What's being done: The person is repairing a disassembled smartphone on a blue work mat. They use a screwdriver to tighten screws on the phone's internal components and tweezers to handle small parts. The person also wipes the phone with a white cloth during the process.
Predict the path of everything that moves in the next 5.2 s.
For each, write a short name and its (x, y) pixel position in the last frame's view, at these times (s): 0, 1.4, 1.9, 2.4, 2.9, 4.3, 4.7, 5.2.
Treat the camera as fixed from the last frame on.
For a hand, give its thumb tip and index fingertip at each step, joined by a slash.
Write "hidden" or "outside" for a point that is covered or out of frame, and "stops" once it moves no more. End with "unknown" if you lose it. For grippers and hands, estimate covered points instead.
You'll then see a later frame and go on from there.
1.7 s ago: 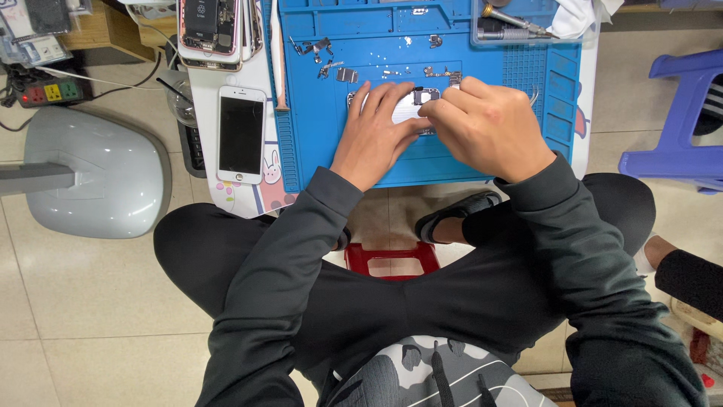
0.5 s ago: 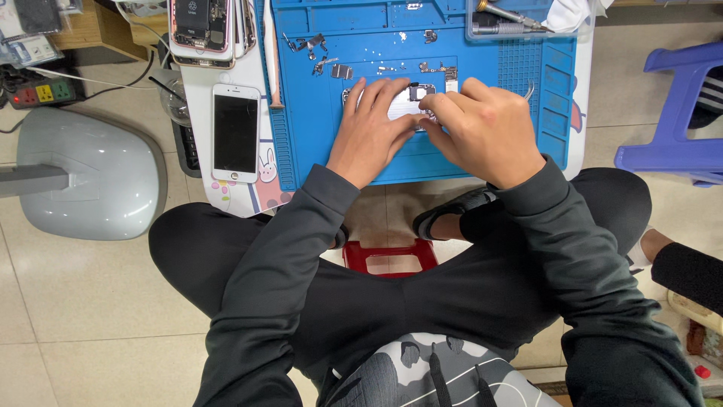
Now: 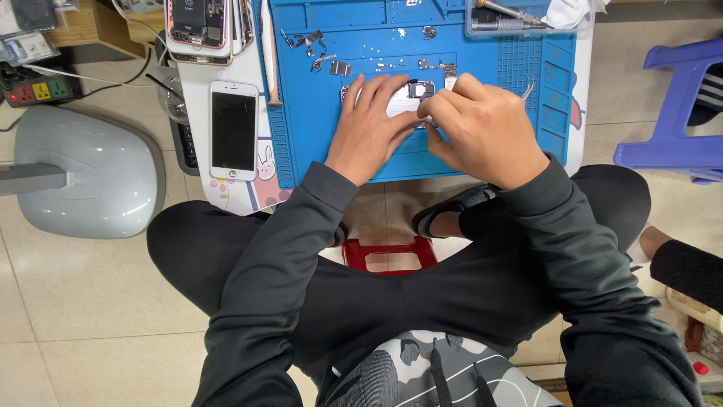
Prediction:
right hand: (437, 112)/(433, 116) (433, 115)/(428, 108) (431, 113)/(432, 102) (433, 115)/(430, 103) (427, 121)/(423, 113) (438, 110)/(442, 105) (432, 106)/(432, 103) (428, 101)/(435, 104)

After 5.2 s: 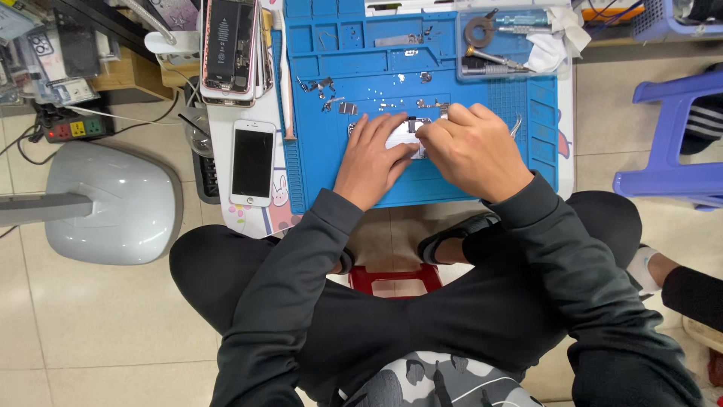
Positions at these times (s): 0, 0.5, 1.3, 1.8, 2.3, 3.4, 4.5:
silver precision screwdriver: hidden hidden (470, 158) (468, 152) (457, 160) (455, 158) hidden
right hand: (426, 135)/(433, 138) (432, 141)/(433, 140) (453, 153)/(452, 150) (450, 150)/(442, 155) (447, 158)/(438, 155) (443, 155)/(435, 153) (433, 142)/(434, 138)

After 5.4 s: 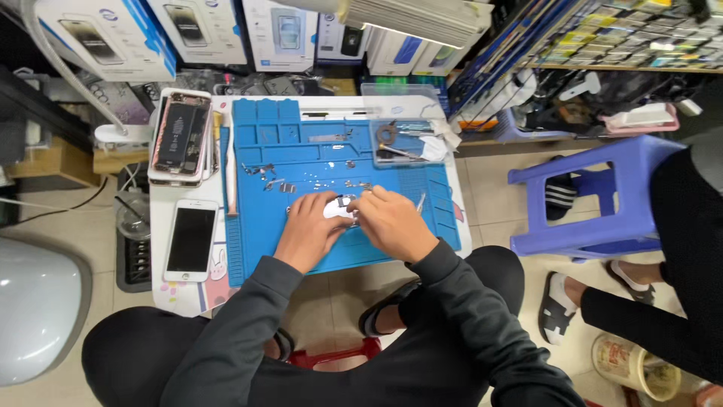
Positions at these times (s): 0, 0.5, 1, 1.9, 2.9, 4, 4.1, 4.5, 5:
disassembled phone housing: (328, 211) (327, 212) (327, 212) (328, 213) (323, 214) (324, 213) (324, 213) (328, 214) (314, 220)
silver precision screwdriver: hidden hidden hidden hidden hidden (428, 148) (424, 142) (412, 148) (404, 152)
left hand: (343, 230)/(346, 225) (343, 230)/(349, 225) (342, 229)/(349, 220) (343, 229)/(348, 221) (339, 228)/(342, 223) (338, 228)/(344, 220) (338, 228)/(345, 220) (338, 228)/(341, 217) (311, 241)/(309, 211)
right hand: (357, 214)/(356, 211) (354, 213)/(362, 214) (355, 213)/(361, 213) (353, 215)/(358, 215) (352, 212)/(352, 210) (436, 144)/(430, 141) (432, 138)/(427, 137) (426, 146)/(419, 141) (403, 212)/(407, 206)

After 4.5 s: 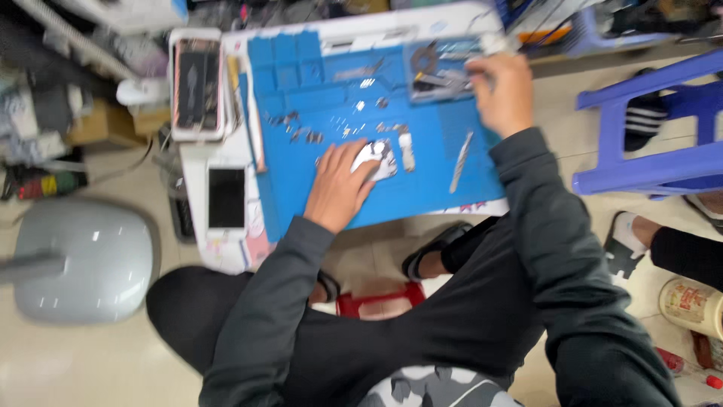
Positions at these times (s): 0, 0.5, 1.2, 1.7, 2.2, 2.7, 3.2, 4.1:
disassembled phone housing: (361, 163) (348, 169) (356, 168) (353, 166) (354, 169) (355, 168) stops
curved metal tweezers: (460, 164) (460, 164) (460, 134) (476, 120) (403, 96) (390, 81) (386, 81) (428, 156)
left hand: (373, 178)/(375, 165) (346, 191)/(342, 159) (347, 187)/(351, 153) (347, 189)/(350, 145) (346, 188)/(351, 158) (345, 187)/(350, 158) (341, 187)/(352, 153) (336, 183)/(356, 153)
right hand: (477, 73)/(468, 67) (446, 156)/(451, 148) (462, 132)/(458, 123) (473, 108)/(480, 100) (396, 94)/(397, 92) (373, 84)/(379, 82) (372, 84)/(377, 82) (412, 155)/(413, 155)

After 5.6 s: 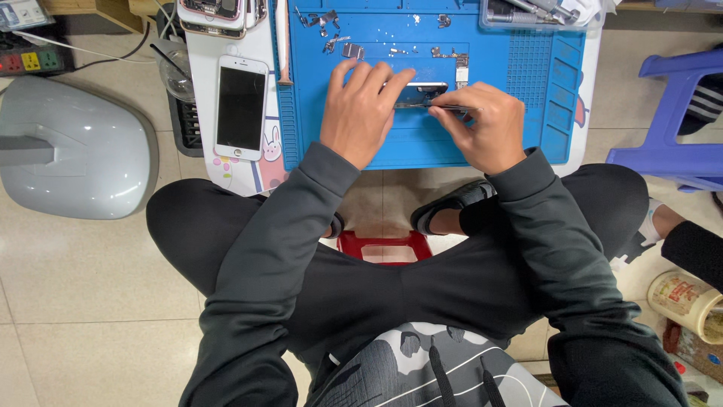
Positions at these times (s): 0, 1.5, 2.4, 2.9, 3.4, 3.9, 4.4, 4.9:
disassembled phone housing: (402, 95) (394, 89) (397, 92) (395, 91) (407, 93) (417, 95) (416, 96) (430, 91)
curved metal tweezers: (450, 107) (516, 22) outside outside (532, 60) (493, 78) (495, 76) (504, 111)
left hand: (385, 97)/(408, 70) (383, 101)/(402, 73) (382, 84)/(402, 68) (390, 105)/(406, 70) (407, 90)/(423, 82) (422, 89)/(431, 82) (423, 91)/(432, 89) (435, 86)/(441, 85)
right hand: (431, 105)/(435, 106) (480, 22)/(484, 16) outside/(433, 1) outside/(435, 7) (501, 56)/(497, 61) (459, 79)/(458, 81) (463, 79)/(459, 82) (467, 94)/(457, 98)

